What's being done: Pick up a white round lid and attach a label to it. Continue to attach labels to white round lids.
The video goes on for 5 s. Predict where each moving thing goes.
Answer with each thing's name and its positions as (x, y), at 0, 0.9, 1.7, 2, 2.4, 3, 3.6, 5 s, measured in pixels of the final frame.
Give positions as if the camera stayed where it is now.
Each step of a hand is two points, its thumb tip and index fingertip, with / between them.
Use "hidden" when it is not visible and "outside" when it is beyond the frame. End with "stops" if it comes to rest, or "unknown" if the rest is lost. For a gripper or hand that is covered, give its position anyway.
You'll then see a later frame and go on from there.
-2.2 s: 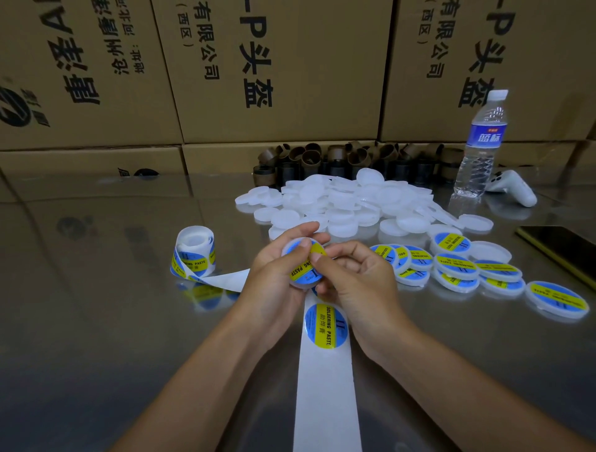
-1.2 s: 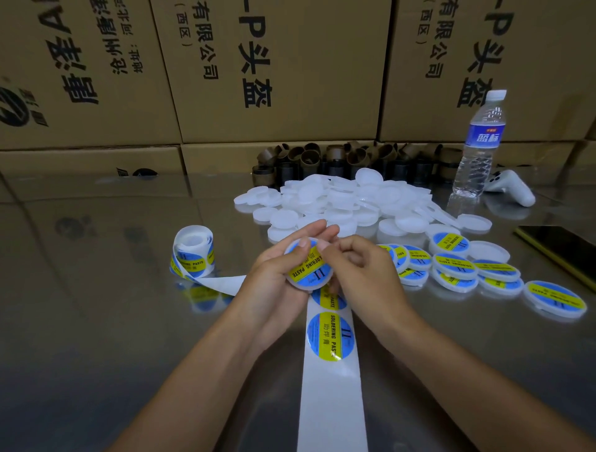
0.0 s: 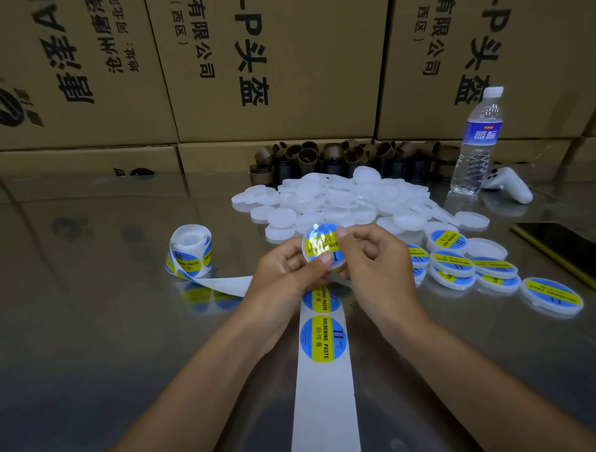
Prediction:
white round lid with label: (323, 246) (357, 233) (359, 266) stops
white round lid: hidden hidden (336, 225) (333, 225) (330, 226) (310, 246) (291, 262) (296, 278)
label roll with white backing strip: (321, 314) (321, 314) (321, 314) (321, 314) (321, 314) (321, 314) (321, 314) (337, 291)
round blue and yellow label: (323, 339) (323, 339) (323, 339) (323, 339) (323, 339) (323, 339) (323, 339) (339, 266)
round blue and yellow label: (321, 300) (321, 300) (321, 300) (321, 300) (321, 300) (321, 300) (321, 300) (340, 230)
left hand: (332, 256)/(332, 243) (305, 242)/(315, 234) (285, 246)/(296, 237) (289, 247)/(300, 239) (288, 247)/(299, 239) (279, 232)/(301, 235) (301, 243)/(306, 230) (319, 249)/(323, 252)
right hand: (337, 227)/(335, 238) (366, 234)/(362, 216) (344, 213)/(339, 205) (320, 219)/(311, 202) (316, 220)/(315, 223) (330, 232)/(322, 229) (329, 255)/(333, 255) (355, 226)/(367, 231)

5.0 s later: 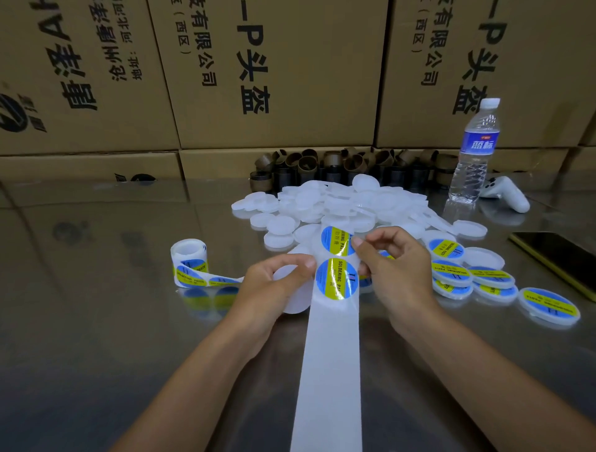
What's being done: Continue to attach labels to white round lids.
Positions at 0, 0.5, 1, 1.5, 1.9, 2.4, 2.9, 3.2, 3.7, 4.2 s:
white round lid: (294, 287) (289, 285) (287, 284) (281, 281) (282, 281) (281, 278) (271, 261) (301, 281) (301, 278) (304, 277)
label roll with white backing strip: (334, 302) (321, 300) (319, 300) (311, 304) (317, 300) (316, 299) (301, 320) stops
round blue and yellow label: (336, 279) (322, 271) (322, 272) (315, 281) (344, 281) (326, 228) (329, 232) (338, 219) (306, 264) (304, 275)
round blue and yellow label: (338, 241) (312, 243) (313, 247) (315, 251) (314, 249) (311, 254) (302, 261) hidden hidden hidden
left hand: (317, 258)/(322, 261) (313, 258)/(318, 258) (306, 255)/(319, 261) (303, 255)/(308, 258) (302, 254)/(304, 257) (305, 253)/(306, 256) (265, 225)/(274, 229) (288, 238)/(313, 253) (279, 235)/(323, 248) (282, 234)/(318, 248)
right hand: (354, 236)/(365, 241) (318, 258)/(319, 242) (317, 264)/(319, 250) (319, 271)/(316, 265) (352, 221)/(353, 266) (339, 234)/(324, 220) (340, 242)/(326, 222) (340, 233)/(338, 218) (320, 261)/(317, 260) (308, 268)/(318, 265)

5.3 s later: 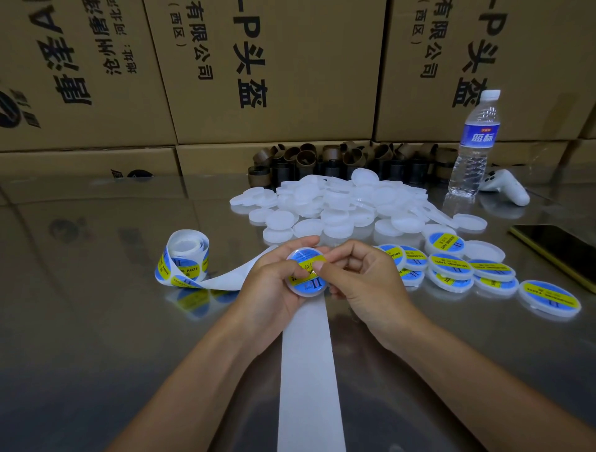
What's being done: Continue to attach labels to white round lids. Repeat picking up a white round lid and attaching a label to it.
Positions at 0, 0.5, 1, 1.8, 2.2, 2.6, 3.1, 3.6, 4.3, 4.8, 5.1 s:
white round lid: (307, 272) (310, 275) (314, 277) (325, 260) (324, 261) (321, 252) (355, 231) (369, 254) hidden hidden hidden
round blue and yellow label: (307, 272) (310, 275) (314, 277) (325, 260) (324, 261) (321, 252) (355, 231) (369, 253) hidden hidden hidden
left hand: (305, 276)/(323, 244) (314, 262)/(325, 243) (309, 250)/(327, 243) (318, 253)/(331, 254) (332, 272)/(332, 253) (308, 246)/(324, 247) (286, 239)/(299, 234) (277, 250)/(268, 246) (293, 262)/(287, 250) (291, 273)/(293, 253) (291, 272)/(294, 251)
right hand: (312, 262)/(320, 264) (317, 264)/(323, 268) (318, 252)/(340, 264) (329, 238)/(326, 250) (326, 239)/(333, 244) (331, 238)/(333, 234) (365, 231)/(362, 209) (384, 242)/(389, 230) (313, 217)/(306, 203) (307, 229)/(310, 233) (314, 209)/(311, 214)

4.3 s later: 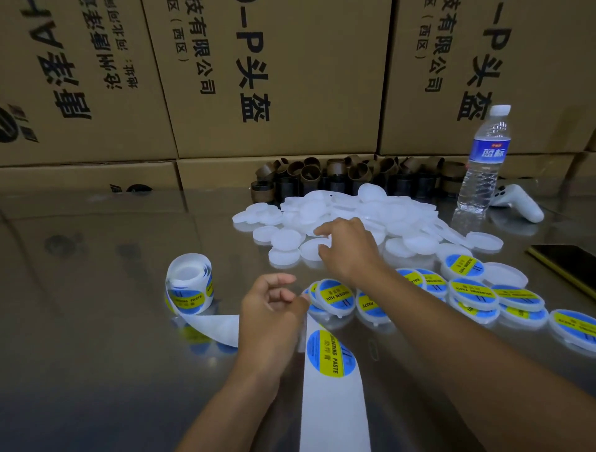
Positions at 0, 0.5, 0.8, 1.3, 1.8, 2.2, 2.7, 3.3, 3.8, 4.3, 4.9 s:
white round lid: (315, 249) (315, 253) (317, 252) (309, 305) (318, 305) (310, 303) (300, 300) (297, 306) (309, 322) (303, 319) (292, 316)
label roll with white backing strip: (326, 347) (326, 347) (326, 347) (326, 347) (326, 347) (326, 347) (334, 371) (357, 333) (354, 342) (349, 336) (329, 331)
round blue and yellow label: (331, 353) (331, 353) (331, 353) (331, 353) (331, 353) (331, 353) (335, 374) (364, 312) (358, 320) (351, 311) (354, 324)
left hand: (304, 290)/(298, 278) (302, 301)/(304, 282) (302, 301)/(305, 279) (305, 298)/(299, 275) (309, 264)/(319, 265) (318, 274)/(330, 271) (302, 269)/(312, 264) (311, 274)/(319, 276) (340, 285)/(347, 292) (327, 281)/(336, 289) (313, 282)/(319, 286)
right hand: (322, 238)/(314, 223) (316, 251)/(319, 255) (326, 233)/(323, 239) (328, 290)/(319, 295) (334, 283)/(326, 292) (338, 283)/(327, 281) (312, 334)/(319, 341) (349, 276)/(357, 281) (336, 285)/(348, 291) (340, 286)/(339, 274) (367, 279)/(359, 300)

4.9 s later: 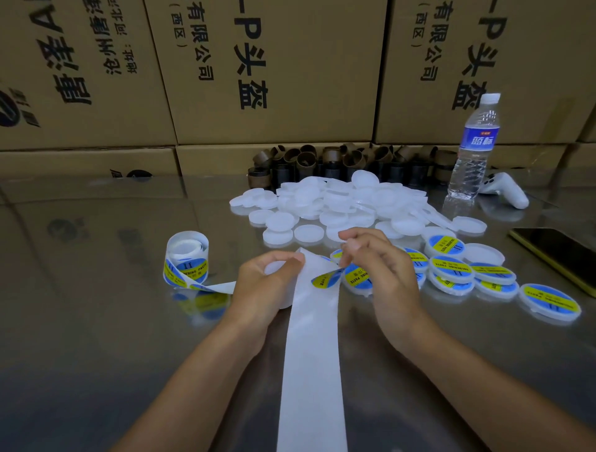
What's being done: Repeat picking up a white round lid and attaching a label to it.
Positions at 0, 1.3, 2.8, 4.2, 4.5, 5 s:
white round lid: (280, 282) (305, 290) (305, 283) (311, 280) (328, 265) (327, 262)
label roll with white backing strip: (315, 298) (308, 320) stops
round blue and yellow label: (329, 278) (343, 224) (304, 282) (312, 280) (328, 265) (328, 262)
left hand: (302, 255)/(307, 259) (298, 236)/(329, 263) (287, 236)/(326, 253) (309, 247)/(337, 249) (322, 260)/(334, 263) (333, 275)/(331, 253)
right hand: (348, 248)/(340, 266) (351, 222)/(341, 222) (309, 274)/(314, 269) (319, 255)/(330, 270) (340, 241)/(336, 263) (334, 245)/(339, 249)

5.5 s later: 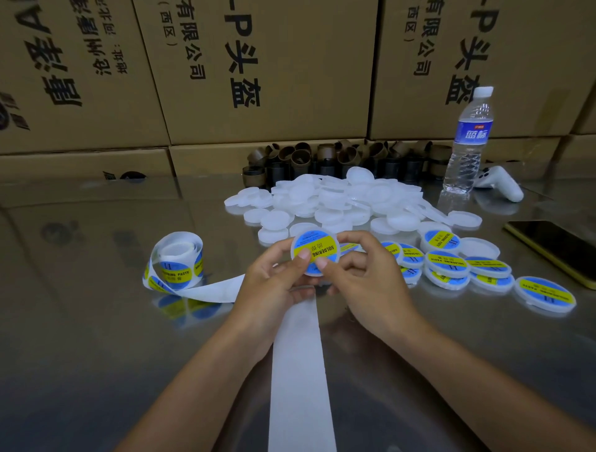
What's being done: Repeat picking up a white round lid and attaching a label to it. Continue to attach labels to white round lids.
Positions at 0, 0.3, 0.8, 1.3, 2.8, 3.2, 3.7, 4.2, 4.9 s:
white round lid: (315, 253) (314, 253) (384, 230) (367, 270) hidden (368, 304) (368, 304) (368, 304) hidden
white round lid: (303, 229) (303, 229) (303, 229) (303, 229) (292, 261) (265, 262) (219, 243) (225, 243) (245, 254)
label roll with white backing strip: (298, 317) (298, 317) (298, 317) (298, 317) (298, 317) (298, 317) (298, 317) (252, 330) (312, 293)
round blue and yellow label: (315, 253) (314, 253) (384, 230) (367, 269) hidden (368, 303) (368, 303) (368, 303) hidden
left hand: (311, 251)/(318, 241) (323, 266)/(321, 245) (302, 253)/(313, 246) (293, 252)/(305, 246) (265, 228)/(296, 242) (272, 232)/(280, 229) (221, 212)/(225, 212) (225, 209)/(231, 209) (253, 221)/(260, 219)
right hand: (314, 257)/(330, 239) (323, 250)/(329, 236) (401, 220)/(389, 208) (389, 244)/(382, 236) (312, 241)/(302, 248) (307, 255)/(292, 253) (255, 293)/(237, 278) (230, 331)/(256, 305) (320, 239)/(305, 246)

